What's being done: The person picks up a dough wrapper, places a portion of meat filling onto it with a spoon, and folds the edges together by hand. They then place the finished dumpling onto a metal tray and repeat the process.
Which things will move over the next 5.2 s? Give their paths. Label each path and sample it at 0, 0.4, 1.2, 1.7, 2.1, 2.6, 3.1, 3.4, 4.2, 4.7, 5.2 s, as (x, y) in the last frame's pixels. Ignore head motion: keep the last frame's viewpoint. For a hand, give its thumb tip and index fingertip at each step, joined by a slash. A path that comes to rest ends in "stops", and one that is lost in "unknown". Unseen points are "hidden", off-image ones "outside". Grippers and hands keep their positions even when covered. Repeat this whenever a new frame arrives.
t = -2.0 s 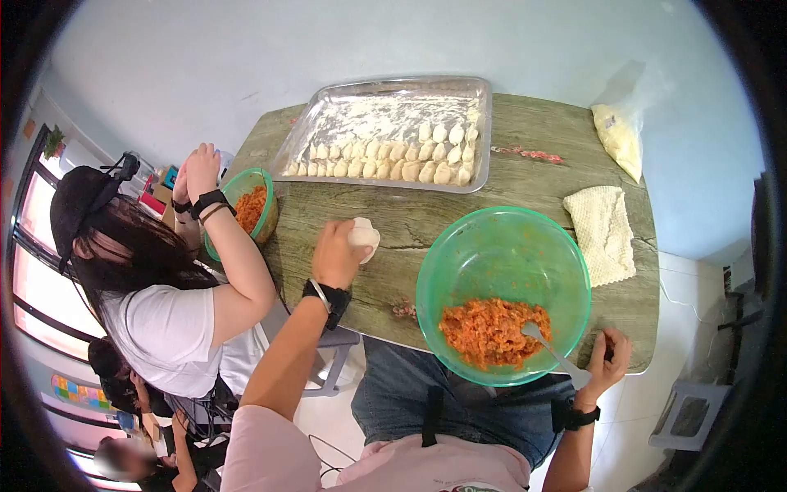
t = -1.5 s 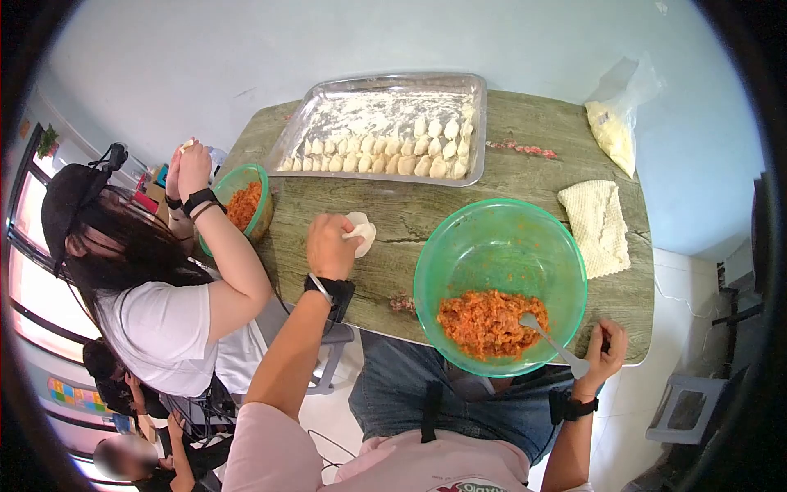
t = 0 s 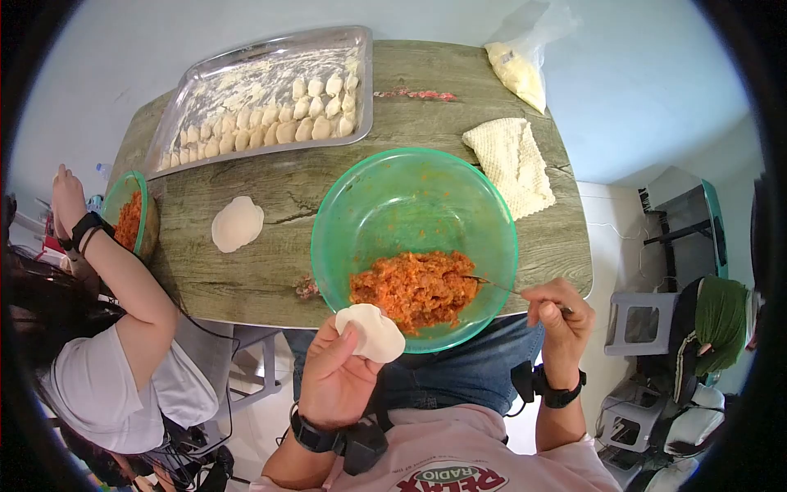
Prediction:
round dough wrapper: (371, 332) (371, 327) (380, 320) (427, 325) (422, 324) (421, 330) (429, 334) (422, 334) (406, 333) (406, 338) (414, 353)
metal spoon: (510, 290) (510, 302) (512, 293) (506, 315) (467, 349) (474, 363) (484, 364) (485, 364) (504, 330) (481, 333) (493, 316)
large green plastic bowl of filling: (413, 250) (420, 252) (436, 258) stops
portion of orange meat filling: hidden hidden (464, 317) (449, 329) (418, 326) (418, 329) (426, 334) (428, 337) (404, 333) (404, 338) (413, 353)
left hand: (342, 330)/(353, 304) (343, 326)/(357, 302) (343, 320)/(370, 291) (400, 324)/(426, 295) (380, 321)/(415, 297) (380, 326)/(416, 300) (389, 330)/(423, 301) unknown
right hand: (543, 303)/(528, 295) (544, 312)/(530, 305) (545, 262)/(530, 284) (577, 305)/(545, 309) (493, 389)/(488, 381) (506, 411)/(509, 392) (517, 411)/(523, 391) (514, 411)/(521, 392) (529, 359)/(532, 343) (490, 366)/(500, 331) (553, 329)/(536, 299)

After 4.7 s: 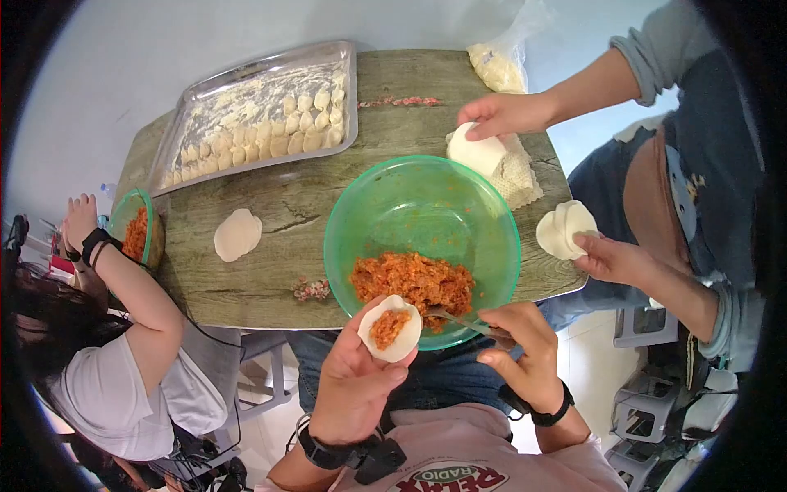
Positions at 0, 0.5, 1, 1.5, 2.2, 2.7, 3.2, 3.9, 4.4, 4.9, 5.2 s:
round dough wrapper: (390, 328) (398, 342) (398, 352) (439, 372) (447, 377) stops
metal spoon: (469, 325) (478, 307) stops
portion of orange meat filling: (389, 328) (398, 343) (398, 355) (439, 374) (447, 378) stops
left hand: (406, 366)/(383, 300) (408, 364)/(393, 314) (398, 373)/(391, 328) (437, 393)/(436, 353) (450, 394)/(448, 362) stops
right hand: (477, 355)/(486, 320) (539, 316)/(524, 289) (569, 310)/(551, 303) (458, 389)/(457, 355) (473, 374)/(474, 362) (470, 373)/(469, 361) (466, 376)/(469, 364) (467, 374)/(471, 365) (479, 372)/(472, 357) (471, 375)/(474, 370) (470, 375)/(474, 365)

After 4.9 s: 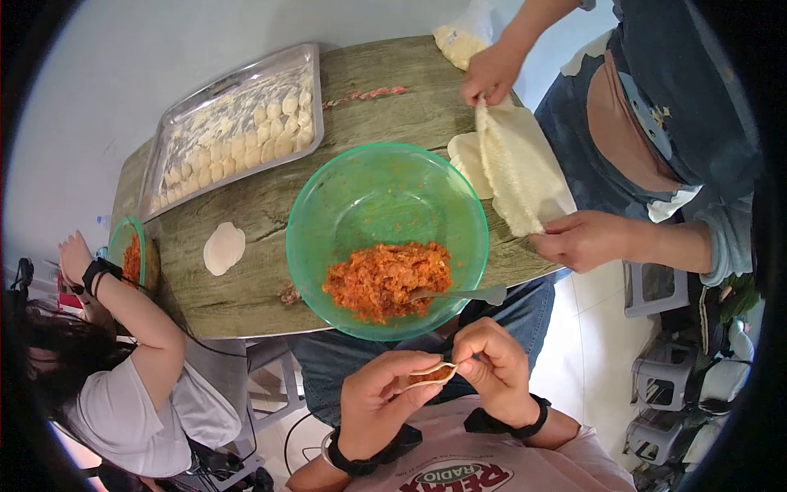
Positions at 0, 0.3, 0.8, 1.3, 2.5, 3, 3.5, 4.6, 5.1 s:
round dough wrapper: (430, 374) (427, 371) (431, 373) (432, 375) (433, 372) (432, 373) (432, 369) (448, 365) (445, 366)
portion of orange meat filling: (429, 375) (427, 372) (430, 374) (432, 376) (433, 373) (432, 374) (431, 371) (443, 365) (441, 368)

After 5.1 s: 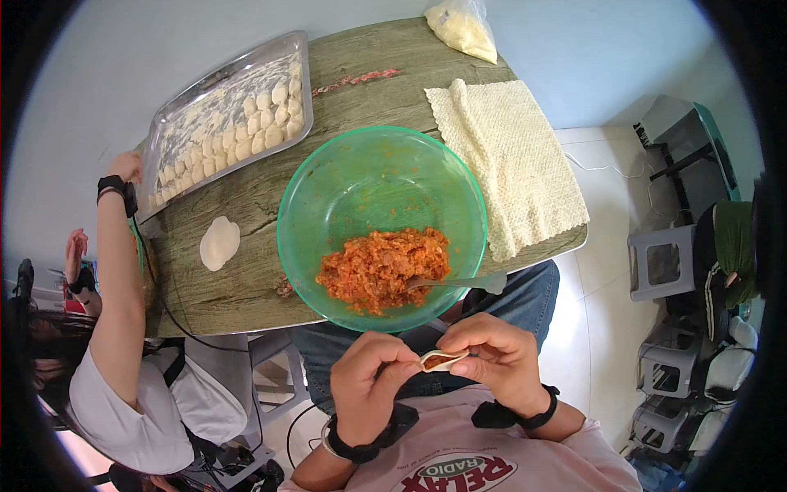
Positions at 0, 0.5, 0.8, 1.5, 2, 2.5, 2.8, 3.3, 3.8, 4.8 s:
left hand: (415, 366)/(409, 356) (423, 367)/(413, 357) (423, 365)/(416, 356) (427, 367)/(416, 358) (429, 370)/(424, 358) (431, 373)/(420, 358) (427, 372)/(424, 356) (424, 369)/(416, 361) (425, 375)/(421, 357) (424, 371)/(426, 356)
right hand: (456, 368)/(448, 343) (452, 371)/(450, 348) (451, 371)/(450, 344) (443, 374)/(439, 339) (443, 372)/(437, 341) (440, 372)/(434, 340) (440, 375)/(441, 339) stops

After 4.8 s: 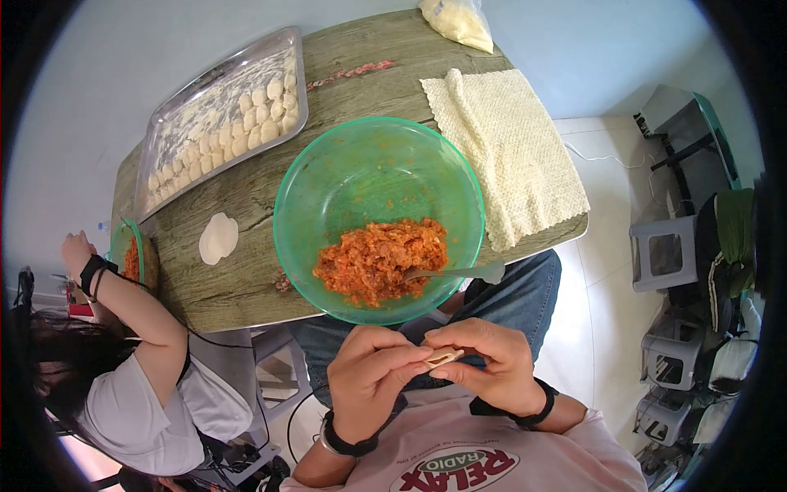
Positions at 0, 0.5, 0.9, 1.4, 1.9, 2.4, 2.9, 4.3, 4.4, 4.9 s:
round dough wrapper: (443, 357) (442, 353) (439, 358) (442, 358) (440, 354) (440, 357) (435, 356) (424, 353) stops
left hand: (423, 364)/(424, 348) (424, 361)/(418, 346) (423, 363)/(417, 349) (426, 363)/(418, 353) (416, 361)/(413, 351) (418, 360)/(414, 349) (409, 358)/(403, 344) (429, 368)/(418, 342) stops

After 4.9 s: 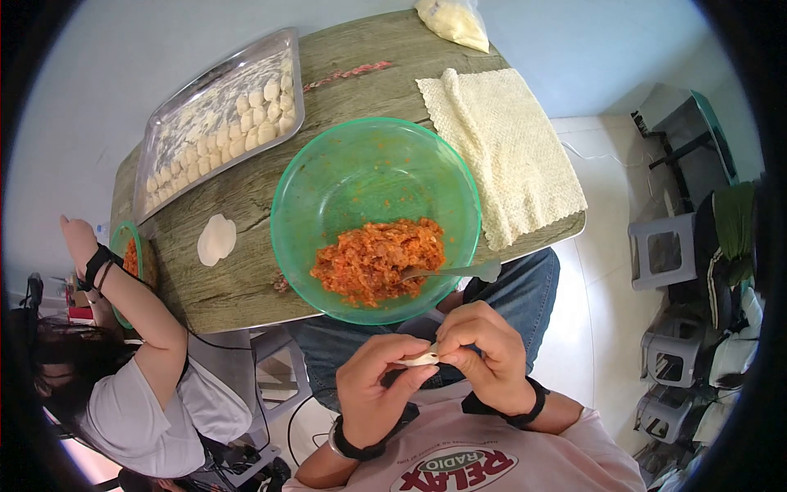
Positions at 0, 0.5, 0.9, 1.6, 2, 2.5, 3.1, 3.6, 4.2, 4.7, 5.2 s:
round dough wrapper: (421, 357) (424, 357) (421, 351) (429, 357) (430, 358) (433, 358) (434, 355) (435, 355) (413, 378) (412, 373) (386, 362)
left hand: (429, 368)/(420, 343) (434, 371)/(423, 346) (422, 365)/(414, 344) (421, 368)/(415, 356) (429, 368)/(421, 354) (430, 369)/(423, 353) (420, 362)/(414, 349) (412, 359)/(407, 345) (400, 377)/(429, 313) (389, 360)/(422, 320) (335, 338)/(409, 323)
right hand: (442, 354)/(448, 345) (441, 354)/(445, 347) (454, 356)/(443, 331) (438, 359)/(438, 349) (437, 361)/(440, 351) (437, 365)/(439, 346) (428, 369)/(421, 341) (443, 362)/(432, 339) (429, 380)/(409, 361) (430, 362)/(421, 349) (436, 375)/(419, 321)

